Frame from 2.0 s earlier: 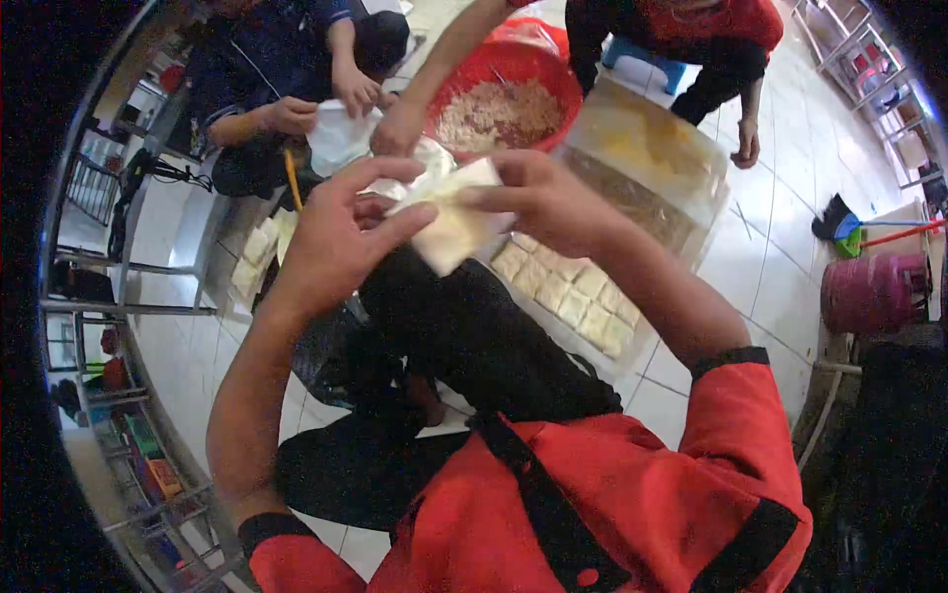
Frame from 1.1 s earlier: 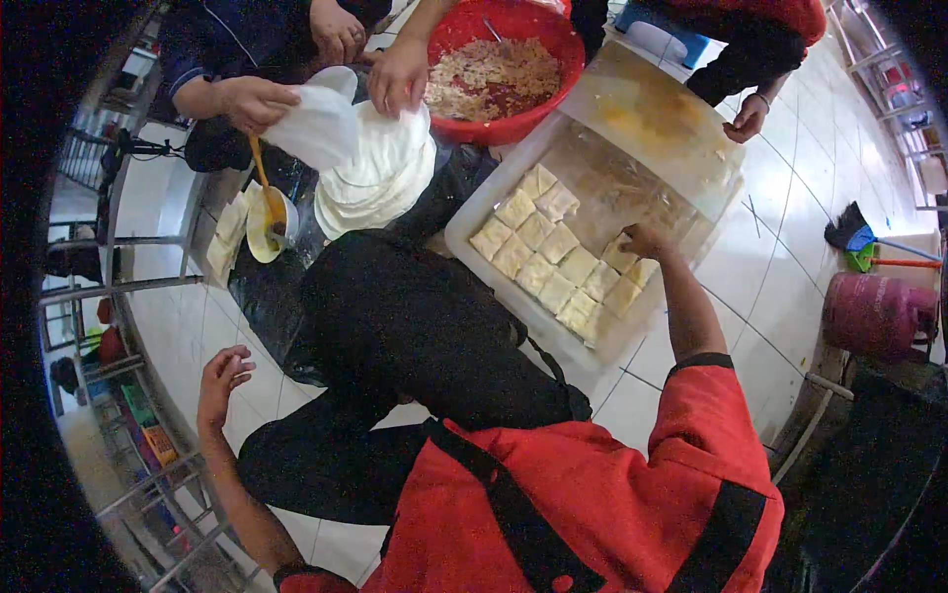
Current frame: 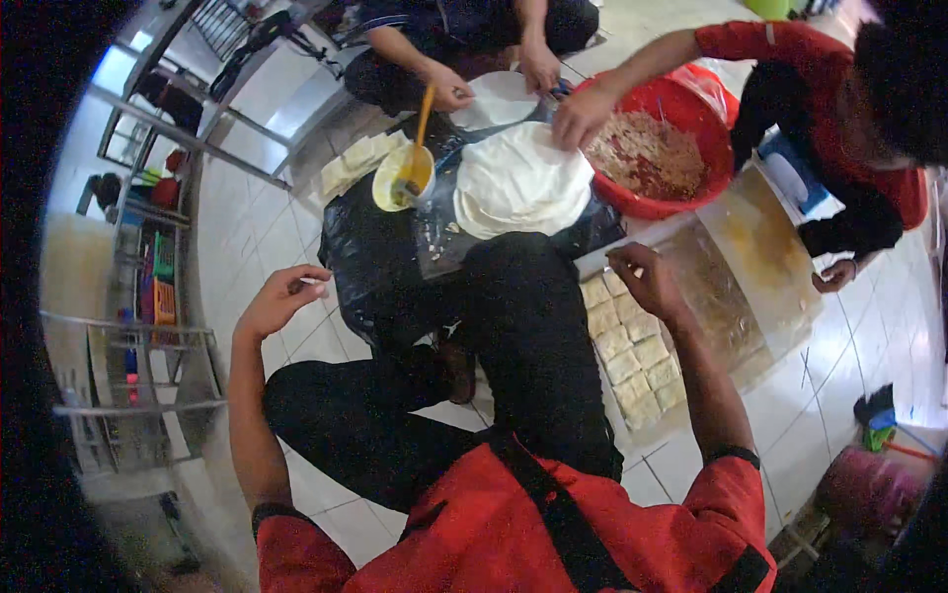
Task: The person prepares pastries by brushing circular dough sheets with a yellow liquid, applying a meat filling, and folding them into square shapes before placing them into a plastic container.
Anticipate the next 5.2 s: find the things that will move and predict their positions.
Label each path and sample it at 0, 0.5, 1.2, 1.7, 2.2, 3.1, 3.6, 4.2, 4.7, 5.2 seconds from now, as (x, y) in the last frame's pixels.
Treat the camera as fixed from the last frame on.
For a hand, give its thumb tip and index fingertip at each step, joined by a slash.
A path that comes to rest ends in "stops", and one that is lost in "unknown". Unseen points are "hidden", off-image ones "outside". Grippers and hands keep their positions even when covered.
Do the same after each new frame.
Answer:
round white dough sheet: hidden hidden (509, 185) (377, 258) (341, 255) (349, 242) (362, 253) stops
gray pastry brush: (413, 199) (413, 199) (413, 199) hidden hidden hidden (404, 194) (430, 177) (395, 244) (380, 233)
left hand: (323, 288)/(327, 277) (387, 289)/(391, 264) (354, 287)/(362, 272) (368, 252)/(369, 206) (338, 231)/(338, 212) (340, 266)/(338, 256) (367, 306)/(367, 290) (363, 299)/(362, 285) (380, 303)/(369, 279) (385, 307)/(368, 278)
right hand: (615, 263)/(613, 258) (530, 193)/(532, 182) (520, 170)/(522, 164) (366, 190)/(371, 190) (323, 236)/(319, 212) (367, 236)/(366, 225) (422, 204)/(414, 181) (462, 169)/(458, 163) (418, 230)/(420, 216) (400, 238)/(409, 226)

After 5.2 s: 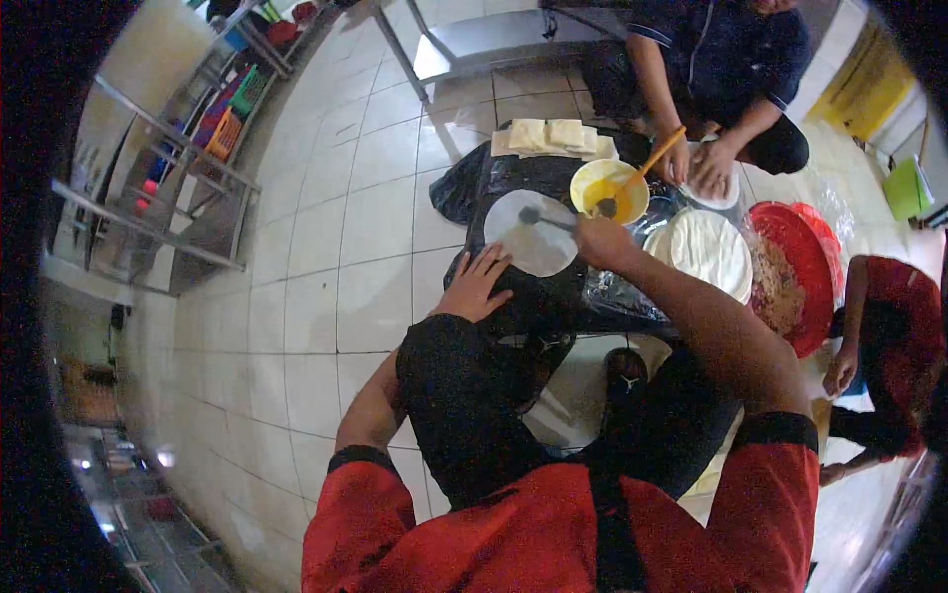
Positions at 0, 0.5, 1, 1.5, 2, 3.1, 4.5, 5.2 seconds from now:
round white dough sheet: hidden hidden hidden hidden hidden (633, 222) (702, 223) (657, 231)
gray pastry brush: (548, 221) (611, 190) (613, 211) (613, 211) hidden hidden hidden hidden
left hand: (511, 293)/(509, 255) (501, 294)/(501, 256) (501, 287)/(505, 252) (508, 226)/(519, 196) (649, 240)/(659, 213) (640, 182)/(628, 194) (633, 175)/(628, 176) (653, 206)/(648, 199)
right hand: (569, 241)/(580, 234) (625, 210)/(637, 215) (695, 275)/(697, 264) (693, 269)/(698, 258) (732, 233)/(739, 227) (681, 196)/(673, 192) (723, 179)/(713, 181) (677, 190)/(665, 194)

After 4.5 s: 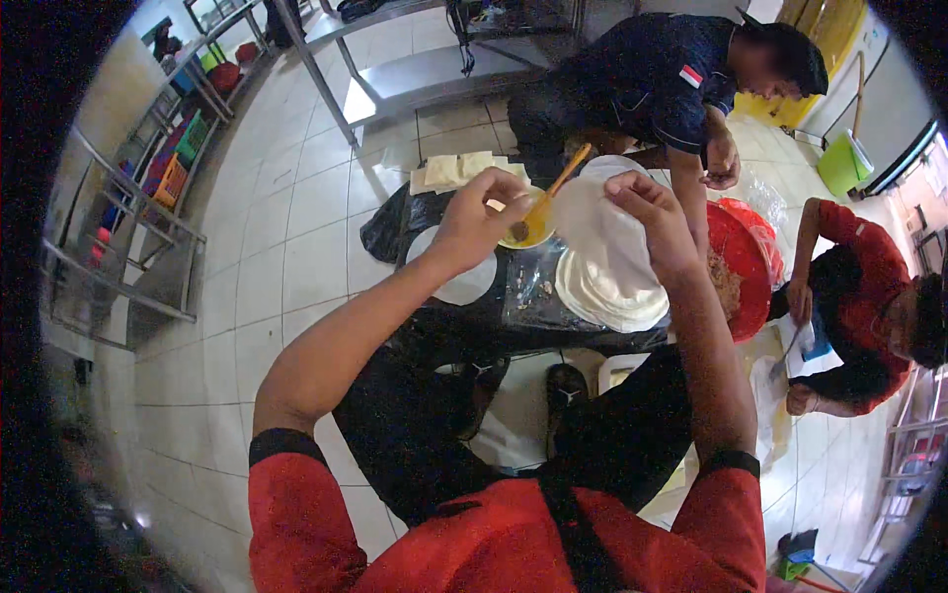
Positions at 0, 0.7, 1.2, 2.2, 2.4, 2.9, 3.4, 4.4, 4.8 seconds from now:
round white dough sheet: (600, 230) (557, 244) (546, 242) (492, 186) (511, 202) (521, 234) (493, 244) (447, 249) (455, 262)
round white dough sheet: hidden hidden hidden (650, 221) (632, 259) (623, 272) stops
left hand: (528, 196)/(525, 197) (549, 221)/(546, 216) (552, 229)/(546, 222) (464, 147)/(473, 147) (478, 155)/(488, 158) (515, 185)/(520, 193) (487, 221)/(490, 203) (418, 213)/(412, 208) (429, 279)/(432, 262)
right hand: (614, 185)/(605, 189) (572, 203)/(562, 209) (567, 200)/(566, 218) (687, 188)/(679, 190) (660, 220)/(667, 230) (543, 225)/(541, 202) (504, 204)/(501, 218) (471, 205)/(476, 202) (483, 289)/(481, 278)

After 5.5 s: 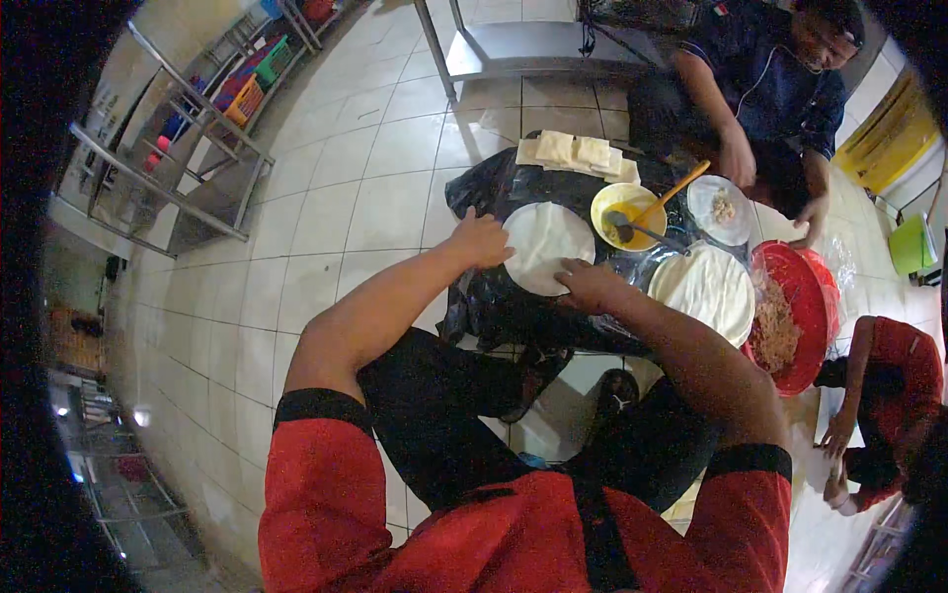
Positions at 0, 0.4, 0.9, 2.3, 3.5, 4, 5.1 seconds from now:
metal spoon: hidden hidden (780, 298) hidden (722, 302) (746, 322) (604, 223)
left hand: (505, 259)/(500, 240) (510, 266)/(510, 233) (517, 245)/(507, 227) (426, 250)/(418, 249) (408, 239)/(398, 238) (425, 231)/(415, 230) (516, 270)/(525, 248)
right hand: (557, 305)/(554, 277) (558, 311)/(550, 280) (575, 288)/(585, 277) (741, 285)/(741, 283) (734, 300)/(737, 297) (751, 326)/(746, 319) (636, 206)/(632, 212)

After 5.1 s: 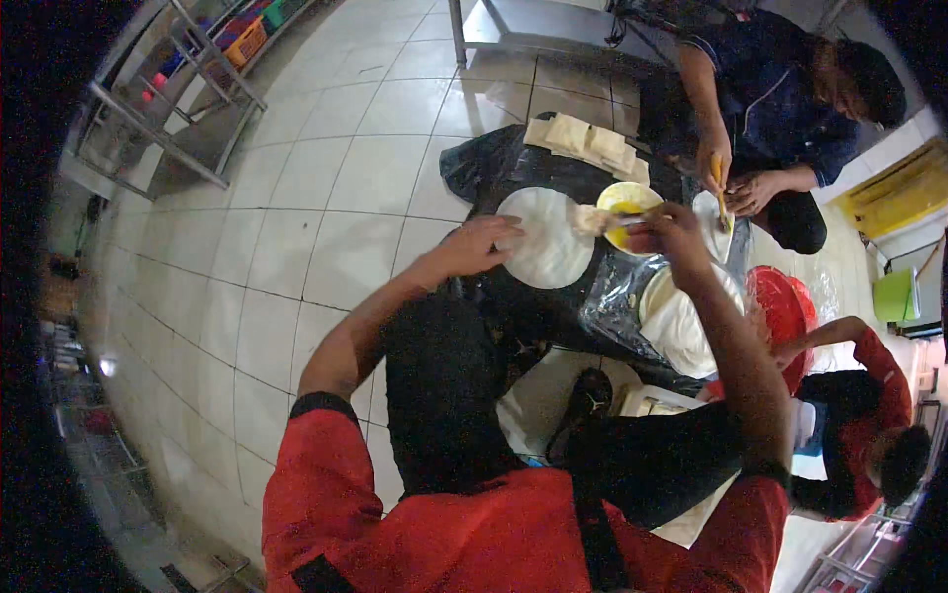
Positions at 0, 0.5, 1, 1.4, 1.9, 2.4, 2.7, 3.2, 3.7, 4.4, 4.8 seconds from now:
metal spoon: (610, 221) (559, 232) (557, 229) (567, 214) (557, 232) (552, 229) (548, 229) (610, 215) (758, 359) hidden hidden
left hand: (510, 255)/(522, 233) (509, 271)/(518, 247) (507, 266)/(516, 242) (506, 266)/(516, 243) (505, 265)/(514, 242) (502, 266)/(511, 242) (500, 265)/(510, 240) (505, 275)/(510, 256) (510, 261)/(512, 253) (510, 274)/(515, 262) (512, 282)/(514, 273)
right hand: (649, 212)/(644, 216) (587, 261)/(584, 249) (586, 259)/(579, 236) (593, 249)/(591, 230) (581, 267)/(580, 250) (584, 260)/(579, 242) (577, 255)/(571, 234) (643, 245)/(638, 228) (766, 368)/(763, 371) (665, 319)/(665, 315) (671, 261)/(668, 243)

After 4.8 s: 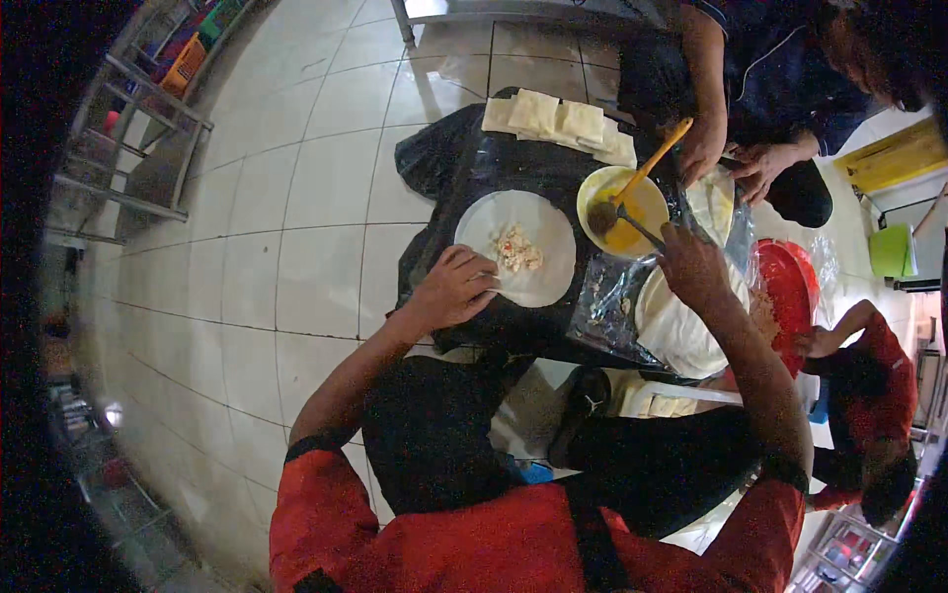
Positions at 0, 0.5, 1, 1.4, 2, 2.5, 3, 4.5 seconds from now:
round white dough sheet: (515, 248) (514, 250) (527, 235) (530, 233) (522, 231) (522, 231) (527, 240) (519, 247)
gray pastry brush: (640, 228) (676, 246) (682, 246) (679, 239) (545, 252) (538, 249) (620, 284) (603, 262)
left hand: (490, 296)/(491, 285) (489, 299)/(492, 289) (506, 250)/(506, 237) (518, 247)/(526, 228) (486, 257)/(493, 228) (483, 253)/(489, 231) (525, 211)/(525, 192) (508, 278)/(523, 257)
right hand: (670, 253)/(666, 233) (714, 281)/(712, 274) (713, 276)/(712, 284) (715, 277)/(711, 278) (587, 256)/(599, 254) (582, 249)/(595, 249) (661, 289)/(662, 294) (637, 276)/(639, 269)

